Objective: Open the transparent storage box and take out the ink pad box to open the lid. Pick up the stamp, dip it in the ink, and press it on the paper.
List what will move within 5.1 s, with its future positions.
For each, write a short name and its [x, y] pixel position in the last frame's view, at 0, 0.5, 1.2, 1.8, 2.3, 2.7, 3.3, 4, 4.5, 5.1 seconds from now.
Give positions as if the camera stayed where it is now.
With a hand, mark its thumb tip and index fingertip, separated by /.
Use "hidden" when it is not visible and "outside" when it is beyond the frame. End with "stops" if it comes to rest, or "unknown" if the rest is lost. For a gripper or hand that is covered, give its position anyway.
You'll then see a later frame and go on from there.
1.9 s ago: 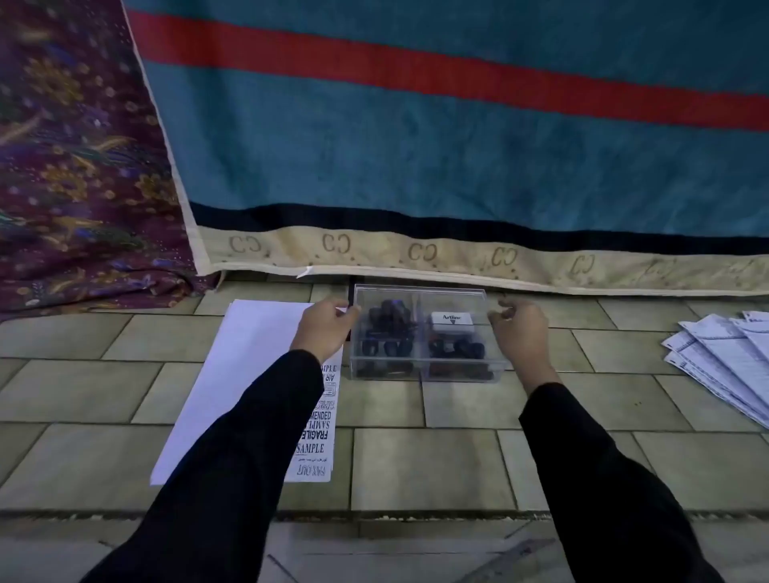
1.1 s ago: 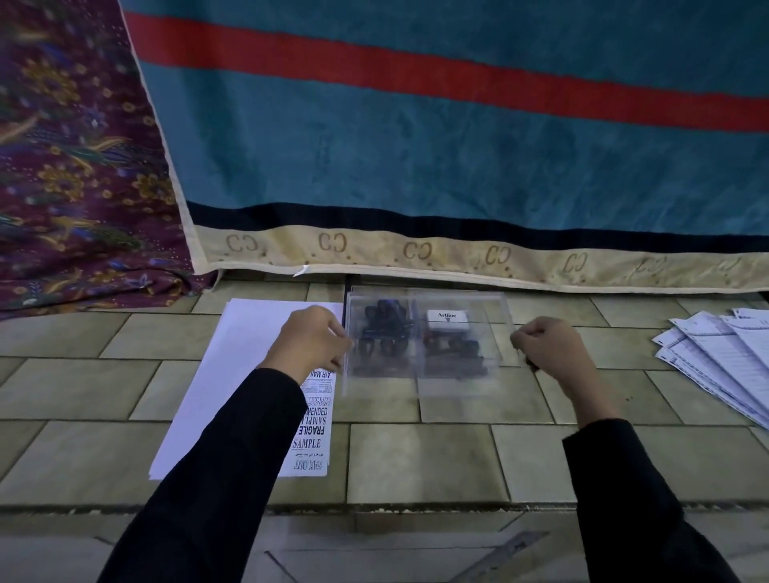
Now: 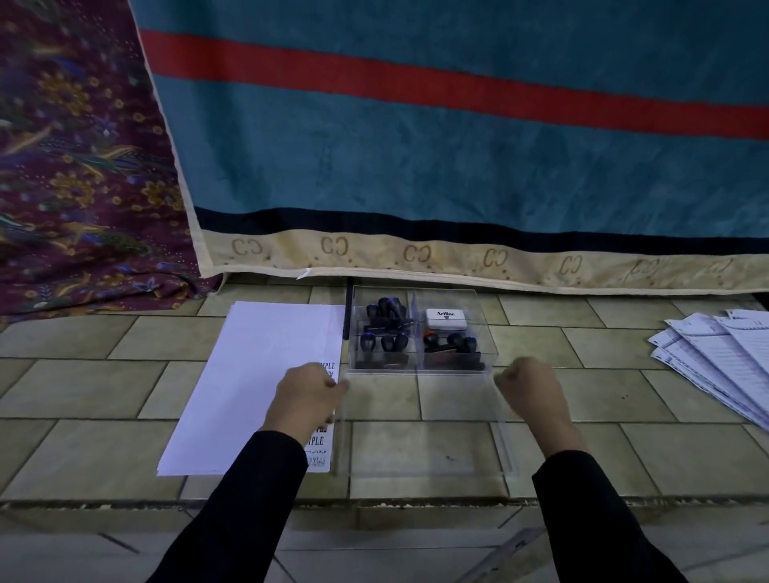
Artline ink pad box: [446, 317] [446, 317] [440, 311] [416, 328] [373, 412] [376, 415] [376, 406] stops
purple-topped stamp: [454, 343] [454, 343] [454, 343] [454, 343] [454, 343] [454, 343] [454, 343] [455, 340] [455, 338] [453, 311]
left hand: [341, 385]/[330, 400] [313, 380]/[315, 371] [315, 377]/[315, 368] [312, 365]/[313, 360] [373, 438]/[370, 386] [372, 435]/[368, 396] [373, 440]/[358, 358] [369, 439]/[363, 364] [374, 438]/[362, 364] [326, 366]/[334, 351]
right hand: [504, 383]/[509, 392] [451, 305]/[448, 304] [441, 309]/[445, 303] [422, 313]/[422, 310] [371, 397]/[372, 391] [376, 432]/[374, 397] [387, 367]/[386, 357] [412, 331]/[407, 327] [450, 336]/[456, 332] [451, 308]/[452, 296]

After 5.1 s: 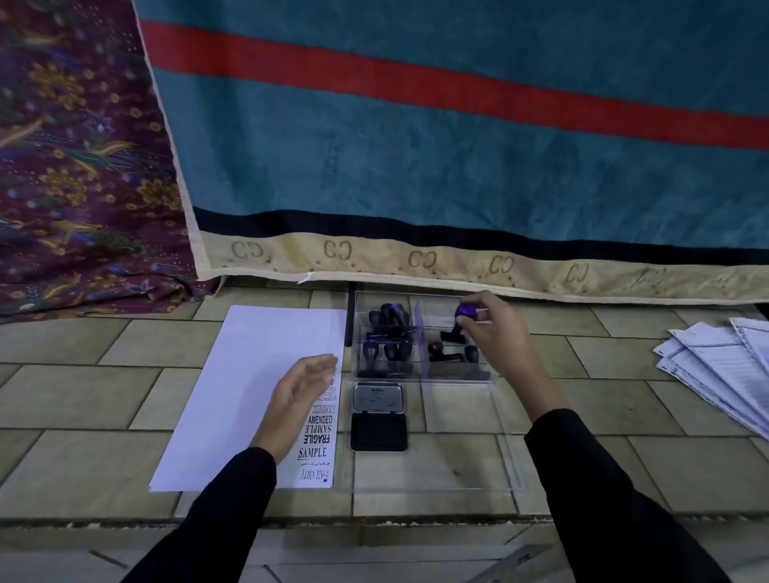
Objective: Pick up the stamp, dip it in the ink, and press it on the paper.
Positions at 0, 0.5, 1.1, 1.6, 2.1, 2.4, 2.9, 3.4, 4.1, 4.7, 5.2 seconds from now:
purple-topped stamp: [461, 321] [384, 408] [379, 420] [380, 423] [325, 422] [275, 454] [276, 457] [273, 466] [401, 306] [449, 316] [443, 323]
left hand: [330, 376]/[338, 361] [371, 451]/[357, 393] [372, 449]/[359, 394] [357, 414]/[350, 375] [237, 400]/[229, 377] [238, 402]/[231, 380] [238, 402]/[231, 379] [236, 403]/[229, 381] stops
right hand: [459, 317]/[460, 305] [375, 409]/[376, 387] [371, 421]/[375, 404] [373, 425]/[377, 403] [315, 428]/[315, 398] [270, 452]/[270, 430] [267, 460]/[270, 435] [269, 471]/[269, 448] [401, 307]/[413, 289] [452, 311]/[451, 310] [478, 342]/[473, 339]

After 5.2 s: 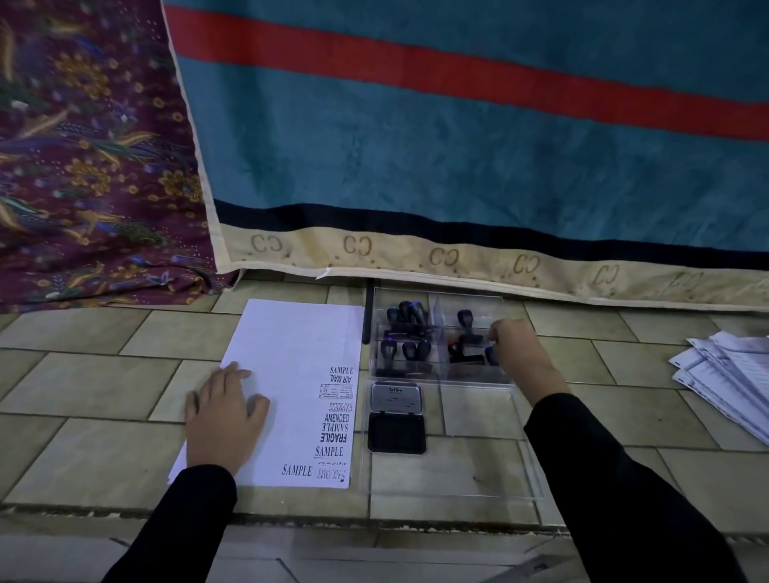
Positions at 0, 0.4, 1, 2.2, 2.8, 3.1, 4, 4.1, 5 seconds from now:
blue-topped air mail stamp: [491, 357] [492, 346] [406, 404] [395, 422] [295, 437] [291, 441] [287, 447] [300, 421] [488, 313]
left hand: [253, 402]/[248, 379] [259, 395]/[245, 373] [362, 424]/[352, 379] [306, 376]/[297, 356] [268, 388]/[256, 366] stops
right hand: [500, 344]/[495, 340] [497, 337]/[491, 331] [398, 409]/[399, 389] [392, 422]/[388, 401] [299, 433]/[294, 414] [293, 437]/[287, 417] [296, 441]/[293, 442] [306, 417]/[298, 401] [493, 312]/[490, 305]

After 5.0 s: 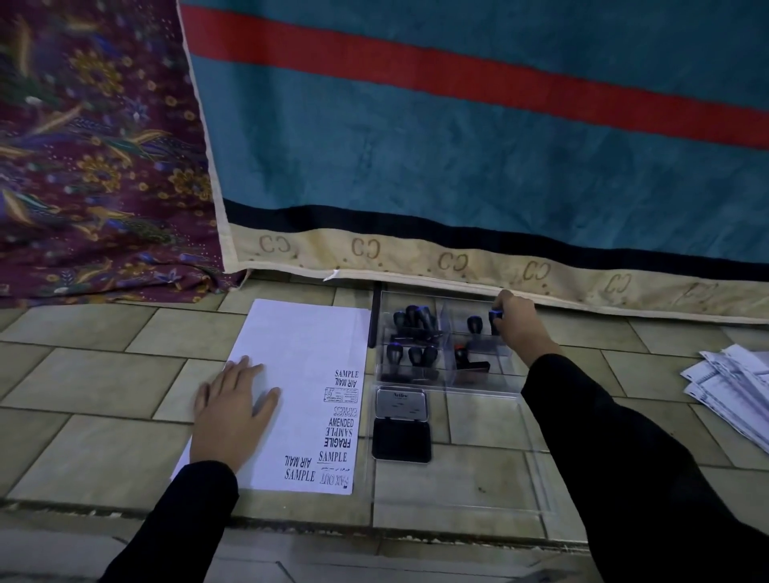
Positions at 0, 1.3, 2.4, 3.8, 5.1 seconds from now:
red-topped stamp: [464, 358] [470, 345] [406, 430] [337, 418] [292, 432]
left hand: [274, 390]/[261, 370] [400, 458]/[386, 388] [399, 459]/[387, 395] [279, 358]/[282, 337] [264, 385]/[258, 361]
right hand: [500, 318]/[498, 312] [466, 340]/[475, 327] [396, 427]/[392, 402] [330, 418]/[331, 392] [288, 430]/[292, 410]

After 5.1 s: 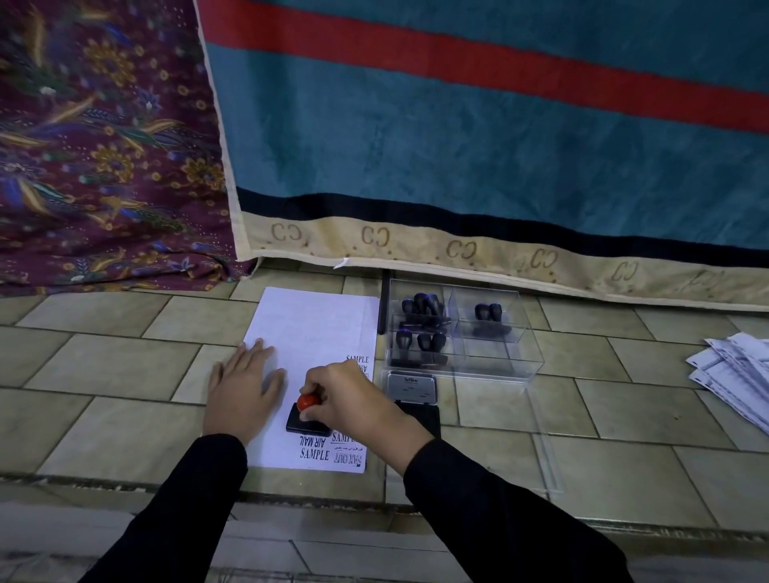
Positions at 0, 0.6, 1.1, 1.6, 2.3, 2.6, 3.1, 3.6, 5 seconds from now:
red-topped stamp: [309, 411] [309, 410] [453, 286] [483, 299] [459, 308] [470, 312] stops
blue-topped stamp: [437, 344] [437, 344] [437, 344] [437, 344] [437, 344] [437, 339] [437, 326] [419, 393] [380, 389]
left hand: [278, 369]/[271, 347] [278, 370]/[270, 347] [276, 371]/[272, 350] [276, 371]/[272, 349] [278, 366]/[270, 346] [277, 367]/[269, 347] [398, 430]/[382, 362] [407, 441]/[391, 371] [281, 362]/[273, 338]
right hand: [303, 411]/[306, 392] [304, 414]/[304, 392] [448, 284]/[456, 272] [479, 292]/[483, 288] [448, 312]/[447, 311] [429, 331]/[447, 337] [432, 322]/[436, 307] [412, 389]/[409, 372] [377, 386]/[376, 369]

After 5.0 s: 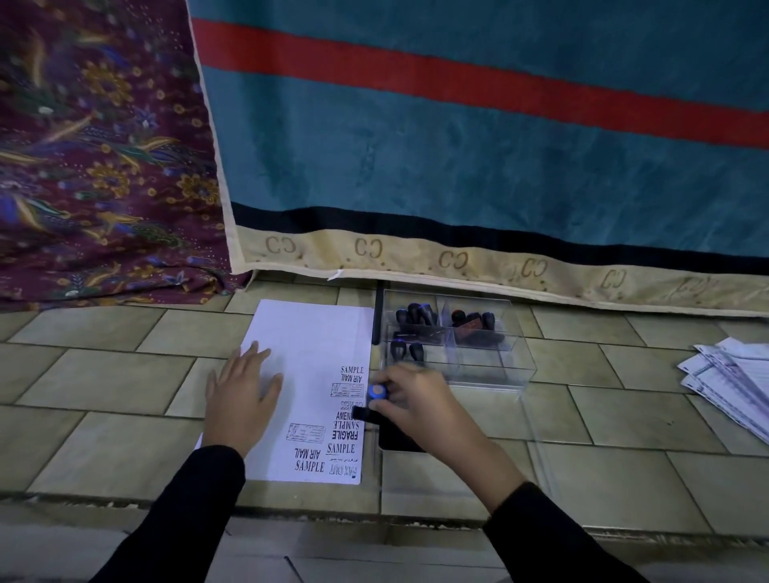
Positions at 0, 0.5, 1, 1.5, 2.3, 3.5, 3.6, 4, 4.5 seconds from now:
blue-topped stamp: [374, 400] [315, 401] [313, 409] [312, 412] [486, 350] hidden hidden [483, 361] [483, 361]
dark blue-topped stamp: [417, 353] [417, 353] [417, 353] [417, 353] [417, 353] [427, 343] [433, 334] [410, 408] [406, 417]
left hand: [275, 375]/[267, 351] [277, 382]/[266, 359] [278, 383]/[266, 360] [278, 384]/[264, 361] [276, 383]/[265, 362] [391, 454]/[373, 375] [392, 455]/[377, 378] [397, 448]/[387, 387] [398, 449]/[388, 388]
right hand: [371, 397]/[370, 380] [316, 393]/[315, 390] [316, 402]/[317, 401] [320, 401]/[322, 403] [488, 345]/[489, 339] [423, 335]/[427, 329] [428, 328]/[431, 317] [406, 408]/[406, 395] [399, 412]/[402, 403]

